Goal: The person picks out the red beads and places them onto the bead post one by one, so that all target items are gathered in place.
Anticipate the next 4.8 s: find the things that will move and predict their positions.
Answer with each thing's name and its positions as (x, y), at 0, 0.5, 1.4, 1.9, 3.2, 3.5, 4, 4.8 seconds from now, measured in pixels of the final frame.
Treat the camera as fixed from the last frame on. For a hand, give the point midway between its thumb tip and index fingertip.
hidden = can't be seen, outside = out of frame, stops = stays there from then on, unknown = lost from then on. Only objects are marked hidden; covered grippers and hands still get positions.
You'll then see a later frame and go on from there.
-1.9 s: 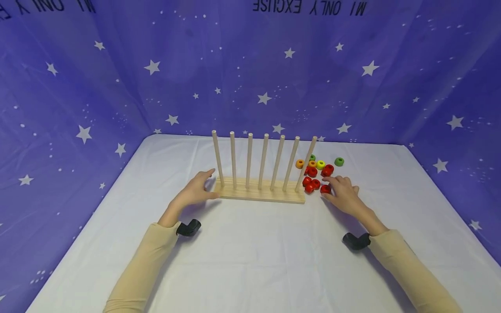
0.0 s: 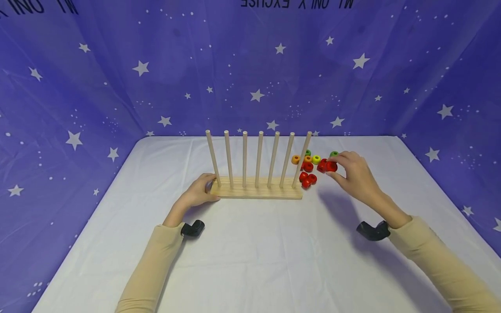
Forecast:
red wooden bead: (331, 166) (329, 156) (318, 136) (312, 131) (306, 142) (304, 148) (302, 156) (299, 166)
right hand: (328, 169) (327, 157) (315, 136) (307, 131) (304, 145) (302, 150) (300, 157) (298, 168)

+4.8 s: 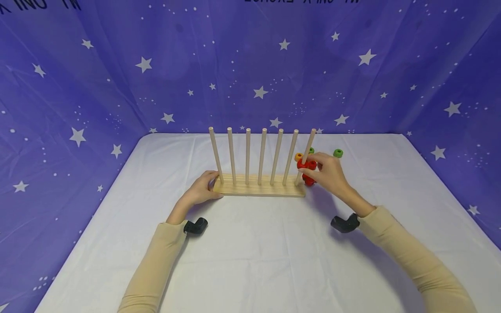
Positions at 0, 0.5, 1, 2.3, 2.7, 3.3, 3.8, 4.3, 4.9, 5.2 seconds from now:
red wooden bead: (302, 164) (300, 172) (297, 178) (297, 183) stops
red wooden bead: (309, 182) hidden hidden (309, 182) (309, 182) (309, 183) (312, 185) (315, 184) (317, 177) (317, 171)
right hand: (301, 166) (298, 175) (296, 182) (307, 177) (308, 179) (308, 183) (310, 186) (313, 186) (316, 179) (316, 172)

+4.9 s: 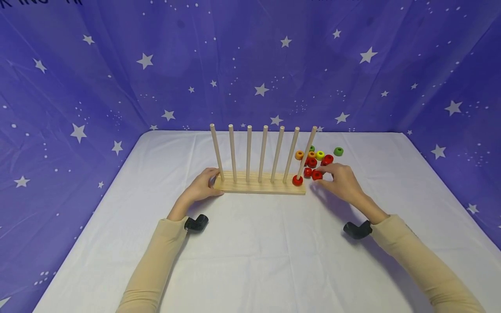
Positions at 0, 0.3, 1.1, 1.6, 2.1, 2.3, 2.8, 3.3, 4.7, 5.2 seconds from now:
red wooden bead: (317, 175) (318, 169) (319, 154) (320, 145) (320, 137) (320, 134) (319, 129) (316, 126) (312, 134) (309, 141)
right hand: (316, 177) (316, 170) (317, 155) (319, 146) (320, 137) (319, 133) (317, 129) (315, 125) (311, 135) (308, 143)

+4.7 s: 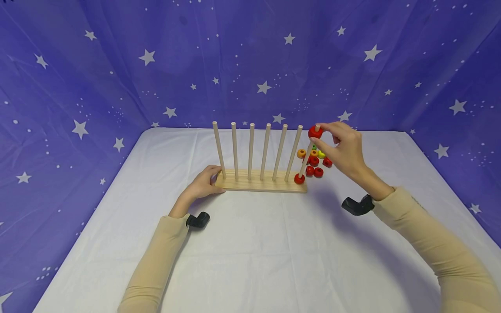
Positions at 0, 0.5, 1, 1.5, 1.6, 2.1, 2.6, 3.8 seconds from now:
red wooden bead: (315, 132) (312, 140) (309, 149) (305, 160) (305, 161) (302, 168) (301, 173) (300, 175)
right hand: (314, 133) (311, 142) (308, 151) (304, 162) (304, 165) (301, 171) (300, 177) (312, 171)

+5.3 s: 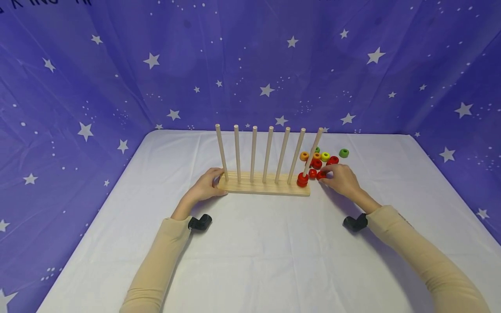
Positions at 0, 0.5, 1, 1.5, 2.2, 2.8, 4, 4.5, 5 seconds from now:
red wooden bead: (321, 176) (323, 175) (329, 170) (333, 162) (336, 154) (335, 141) (324, 129) stops
right hand: (321, 176) (322, 177) (329, 172) (333, 165) (335, 155) (336, 142) (325, 129) (321, 126) (320, 127)

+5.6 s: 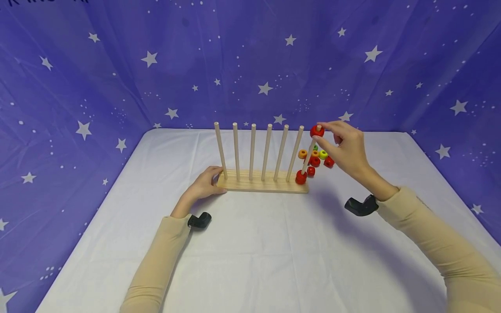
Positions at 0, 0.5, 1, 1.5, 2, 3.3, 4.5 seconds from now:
red wooden bead: (317, 131) (314, 139) (311, 148) (308, 154) (306, 164) (303, 170) (302, 171)
right hand: (316, 131) (313, 141) (309, 150) (308, 156) (305, 166) (306, 170) (309, 169)

